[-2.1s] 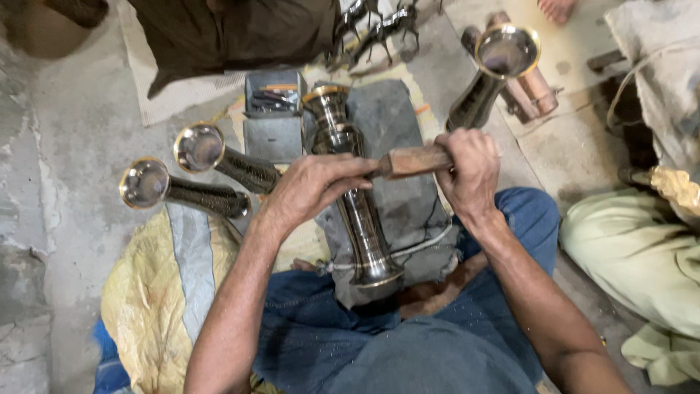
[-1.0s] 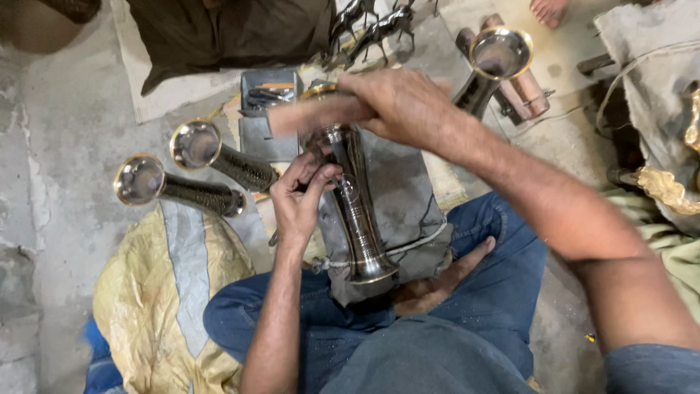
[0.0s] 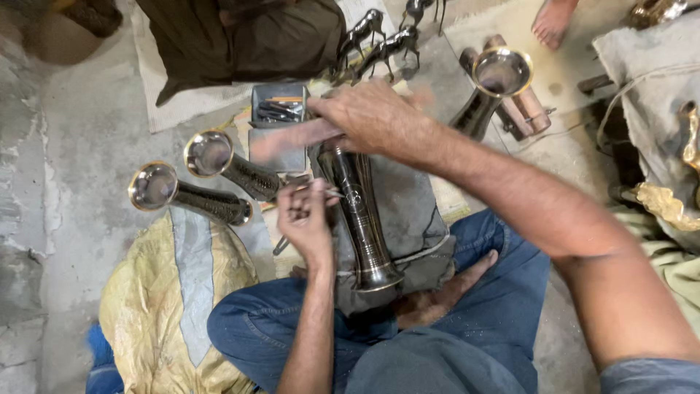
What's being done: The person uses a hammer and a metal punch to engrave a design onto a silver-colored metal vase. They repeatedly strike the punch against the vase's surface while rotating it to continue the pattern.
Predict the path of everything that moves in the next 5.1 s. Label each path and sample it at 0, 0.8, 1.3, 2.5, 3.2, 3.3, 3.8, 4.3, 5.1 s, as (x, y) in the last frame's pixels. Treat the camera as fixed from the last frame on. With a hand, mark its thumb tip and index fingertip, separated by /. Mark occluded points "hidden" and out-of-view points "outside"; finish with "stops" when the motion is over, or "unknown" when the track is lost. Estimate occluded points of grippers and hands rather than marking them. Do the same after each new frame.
wooden stick mallet: (328, 127) (368, 98) (359, 91) (424, 147) (399, 100) (377, 93) (357, 95) (361, 90) (400, 77)
metal punch: (315, 190) (318, 148) (318, 150) (376, 139) (336, 137) (330, 134) (318, 149) (320, 147) (346, 124)
left hand: (315, 182)/(306, 178) (333, 153)/(308, 142) (331, 153)/(314, 153) (370, 158)/(374, 133) (348, 145)/(337, 121) (342, 146)/(328, 124) (334, 144)/(324, 149) (335, 145)/(320, 141) (361, 138)/(352, 117)
right hand: (328, 150)/(312, 103) (372, 116)/(361, 79) (370, 84)/(352, 64) (423, 161)/(439, 136) (410, 111)/(407, 78) (394, 105)/(391, 79) (362, 88)/(347, 70) (368, 88)/(353, 68) (408, 109)/(411, 76)

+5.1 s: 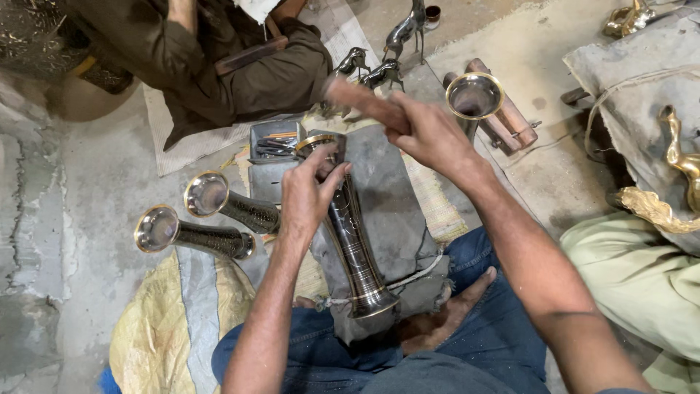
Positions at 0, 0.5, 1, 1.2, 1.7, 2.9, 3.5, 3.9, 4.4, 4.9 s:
wooden stick mallet: (380, 109) (408, 157) (422, 163) (425, 159) (412, 157) (366, 115) (346, 130) (313, 150) (328, 128) (342, 129)
metal punch: (332, 156) (363, 161) (369, 164) (369, 164) (358, 156) (319, 165) (302, 176) (296, 181) (296, 182) (308, 181)
left hand: (348, 168)/(338, 149) (363, 173)/(361, 149) (368, 180)/(371, 157) (366, 181)/(368, 158) (356, 171)/(357, 145) (335, 169)/(323, 151) (311, 178)/(295, 168) (309, 185)/(296, 174) (311, 181)/(299, 173) (320, 180)/(308, 165)
right hand: (390, 137)/(389, 107) (408, 169)/(418, 148) (408, 177)/(424, 163) (408, 175)/(421, 165) (396, 170)/(411, 151) (381, 124)/(383, 109) (352, 132)/(341, 110) (311, 191)/(328, 127) (334, 131)/(326, 113) (346, 118)/(334, 109)

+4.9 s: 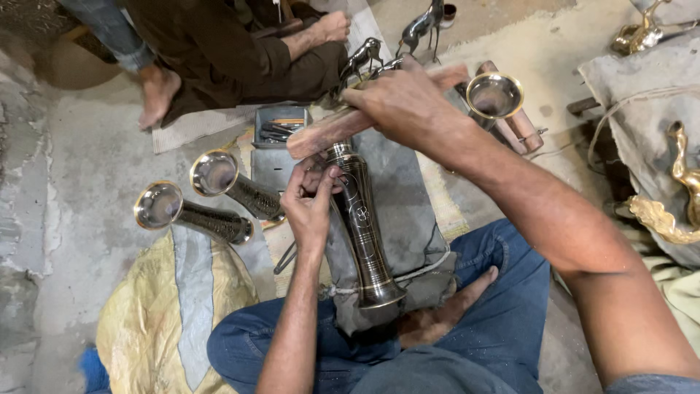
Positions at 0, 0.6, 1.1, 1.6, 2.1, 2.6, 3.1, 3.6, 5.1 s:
wooden stick mallet: (361, 117) (410, 150) (442, 163) (400, 163) (420, 157) (409, 146) (353, 101) (345, 111) (366, 111)
metal punch: (320, 167) (351, 163) (371, 172) (341, 155) (365, 172) (346, 164) (311, 164) (313, 171) (322, 168)
left hand: (333, 167)/(321, 151) (358, 178)/(357, 152) (366, 190)/(371, 167) (344, 171)/(346, 149) (357, 190)/(363, 169) (348, 181)/(346, 157) (322, 173)/(315, 156) (321, 172)/(312, 158) (335, 170)/(319, 159)
right hand: (365, 106)/(354, 96) (417, 159)/(422, 139) (429, 167)/(446, 160) (412, 182)/(413, 149) (418, 157)/(417, 146) (426, 152)/(422, 136) (362, 116)/(364, 92) (344, 108)/(332, 96) (364, 102)/(352, 93)

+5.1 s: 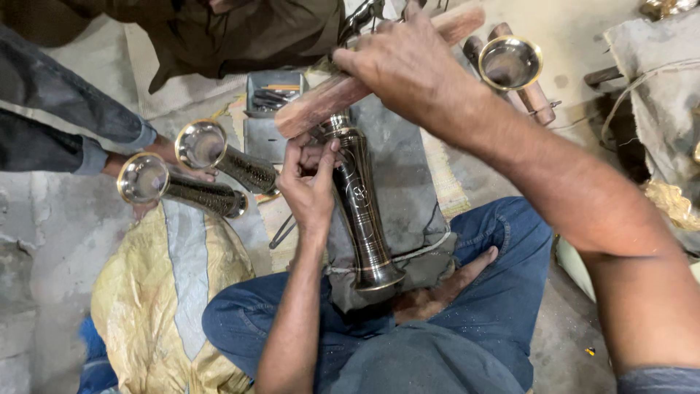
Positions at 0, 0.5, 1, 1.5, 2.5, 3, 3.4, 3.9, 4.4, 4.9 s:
wooden stick mallet: (366, 79) (397, 83) (420, 133) (446, 149) (407, 106) (434, 143) (424, 136) (395, 79) (347, 76) (363, 79)
metal punch: (317, 142) (339, 131) (368, 140) (379, 154) (369, 120) (387, 147) (378, 136) (342, 116) (317, 128) (316, 140)
left hand: (332, 144)/(314, 132) (354, 139)/(345, 113) (370, 155)/(374, 128) (369, 167)/(380, 145) (367, 141)/(364, 112) (377, 161)/(388, 139) (370, 152)/(380, 125) (349, 136)/(342, 112) (332, 140)/(318, 124) (333, 142)/(318, 128)
right hand: (364, 69)/(351, 57) (406, 103)/(410, 74) (429, 137)/(441, 118) (427, 150)/(439, 135) (402, 137)/(417, 104) (433, 134)/(448, 131) (427, 140)/(438, 120) (409, 98)/(403, 72) (361, 87)/(356, 56) (362, 77)/(356, 62)

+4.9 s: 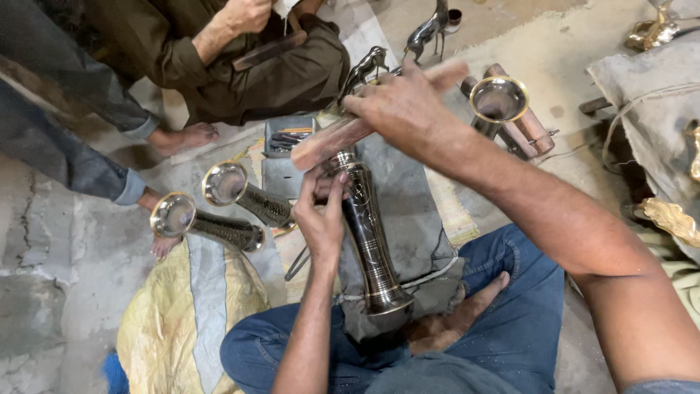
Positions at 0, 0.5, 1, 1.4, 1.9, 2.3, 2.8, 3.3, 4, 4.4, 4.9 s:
wooden stick mallet: (366, 120) (356, 124) (352, 119) (380, 116) (336, 148) (354, 144) (365, 127) (350, 118) (412, 138) (422, 158) (422, 147)
metal punch: (327, 175) (323, 180) (326, 170) (335, 161) (284, 184) (307, 177) (322, 173) (324, 169) (355, 160) (375, 162) (374, 162)
left hand: (342, 176)/(329, 164) (341, 179)/(325, 179) (342, 176)/(326, 172) (352, 168)/(336, 154) (296, 183)/(287, 175) (319, 180)/(310, 170) (341, 176)/(325, 168) (339, 179)/(322, 172) (365, 171)/(359, 143) (374, 179)/(373, 153) (371, 179)/(371, 151)
right hand: (366, 119)/(360, 106) (363, 122)/(352, 109) (366, 122)/(351, 100) (387, 112)/(375, 95) (332, 190)/(340, 118) (351, 184)/(349, 121) (365, 160)/(373, 131) (361, 126)/(351, 100) (420, 148)/(424, 125) (431, 173)/(442, 153) (428, 162)/(436, 139)

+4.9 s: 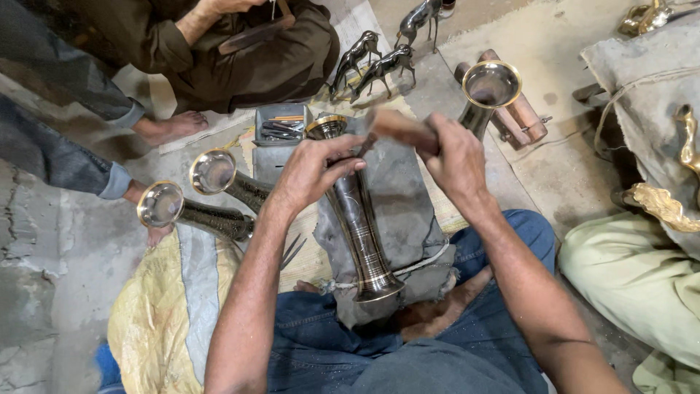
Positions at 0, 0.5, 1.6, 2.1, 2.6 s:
wooden stick mallet: (413, 132) (365, 98) (348, 107) (369, 89) (413, 123)
metal punch: (364, 148) (319, 157) (317, 160) (325, 145) (358, 136)
left hand: (361, 165)/(361, 137) (334, 161)/(315, 145) (329, 158)/(309, 155) (341, 152)/(324, 139) (362, 152)/(355, 125)
right hand: (419, 148)/(428, 125) (376, 98)/(366, 86) (354, 95)/(349, 89) (387, 104)/(385, 80) (418, 138)/(427, 112)

